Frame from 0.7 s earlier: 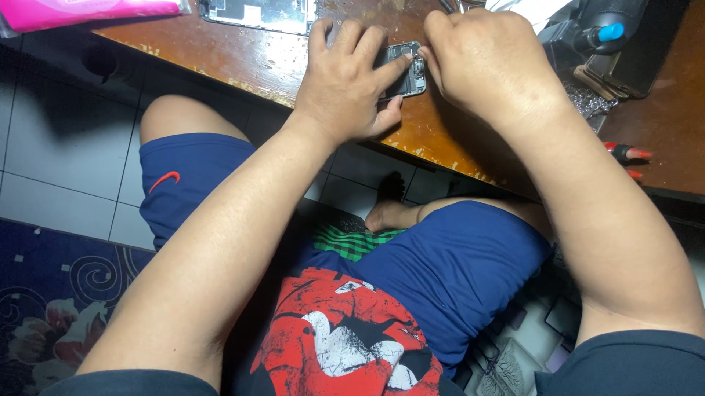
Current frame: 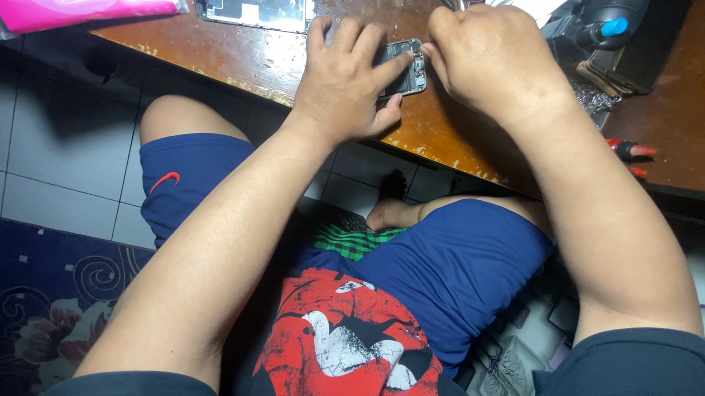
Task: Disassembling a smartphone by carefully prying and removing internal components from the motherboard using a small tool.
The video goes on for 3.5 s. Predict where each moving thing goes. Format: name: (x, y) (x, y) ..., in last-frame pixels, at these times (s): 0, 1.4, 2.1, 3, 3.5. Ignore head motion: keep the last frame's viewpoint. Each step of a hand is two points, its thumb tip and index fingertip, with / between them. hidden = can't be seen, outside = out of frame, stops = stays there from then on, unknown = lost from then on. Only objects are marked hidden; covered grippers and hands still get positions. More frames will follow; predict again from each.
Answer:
right hand: (430, 43)/(453, 39) (437, 43)/(455, 6) (438, 44)/(455, 9) (440, 44)/(459, 11) (438, 45)/(454, 13)

